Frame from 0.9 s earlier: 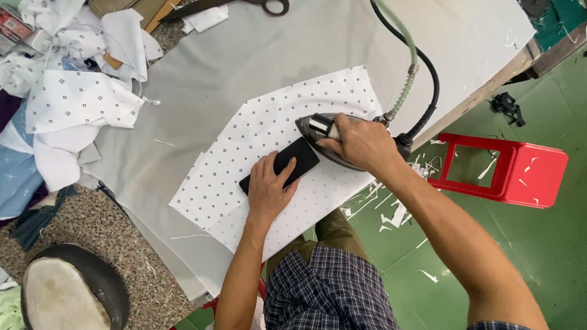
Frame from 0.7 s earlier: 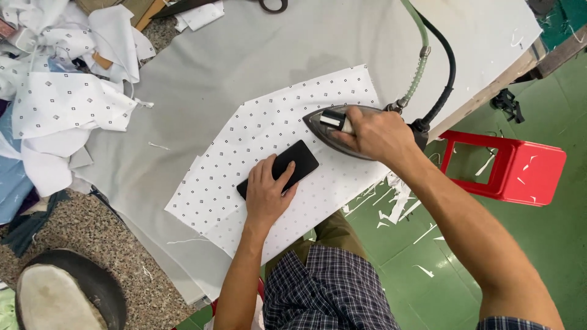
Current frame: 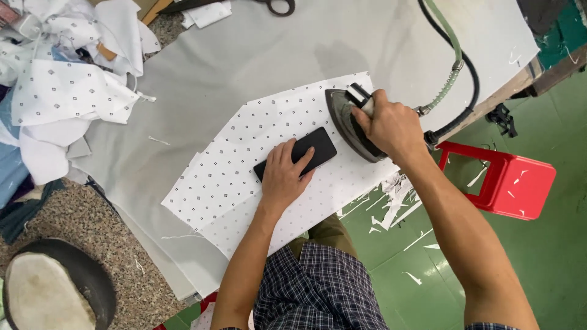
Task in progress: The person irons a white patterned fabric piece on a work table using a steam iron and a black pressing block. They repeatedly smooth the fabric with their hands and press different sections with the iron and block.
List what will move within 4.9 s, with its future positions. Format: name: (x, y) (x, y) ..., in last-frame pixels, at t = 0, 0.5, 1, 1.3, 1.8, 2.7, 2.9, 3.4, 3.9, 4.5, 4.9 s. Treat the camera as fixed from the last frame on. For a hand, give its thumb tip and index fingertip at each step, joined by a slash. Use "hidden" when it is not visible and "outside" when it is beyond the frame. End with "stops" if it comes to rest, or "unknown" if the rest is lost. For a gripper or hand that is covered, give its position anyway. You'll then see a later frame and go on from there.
steam iron: (362, 124) (368, 101) (397, 44) (395, 48) (397, 55) (416, 20) (429, 8) (415, 5) (359, 123) (377, 58) outside
black pressing block: (296, 156) (296, 155) (347, 141) (254, 184) (191, 230) (344, 137) (371, 123) (363, 139) (288, 173) (308, 148) (392, 81)
left hand: (312, 166)/(313, 149) (313, 167)/(314, 148) (360, 151)/(364, 130) (275, 190)/(264, 170) (212, 226)/(193, 215) (360, 130)/(339, 122) (387, 113)/(364, 113) (372, 125)/(351, 129) (283, 169)/(270, 173) (319, 134)/(298, 136) (412, 77)/(402, 59)
right hand: (351, 113)/(376, 105) (359, 87)/(383, 78) (389, 16)/outside (411, 74)/(433, 26) (402, 86)/(433, 25) (414, 13)/outside (465, 24)/outside (401, 8)/outside (346, 141)/(339, 123) (361, 74)/(364, 53) (382, 8)/outside

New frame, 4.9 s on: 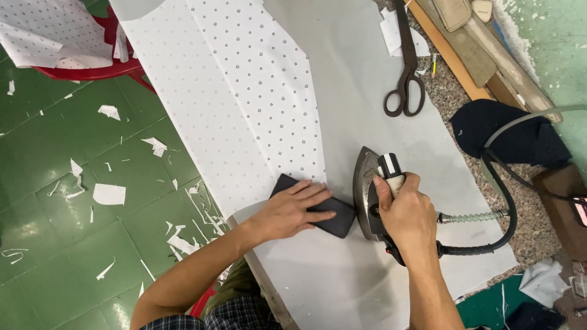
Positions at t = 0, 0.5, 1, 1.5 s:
steam iron: (383, 202) (386, 199) (268, 65) (304, 92)
black pressing block: (313, 205) (256, 97) (211, 15) (209, 18)
left hand: (314, 226)/(332, 213) (271, 116)/(276, 90) (219, 14)/(220, 2) (222, 20)/(219, 3)
right hand: (378, 180)/(403, 186) (384, 179)/(399, 177) (248, 44)/(272, 47) (297, 68)/(315, 88)

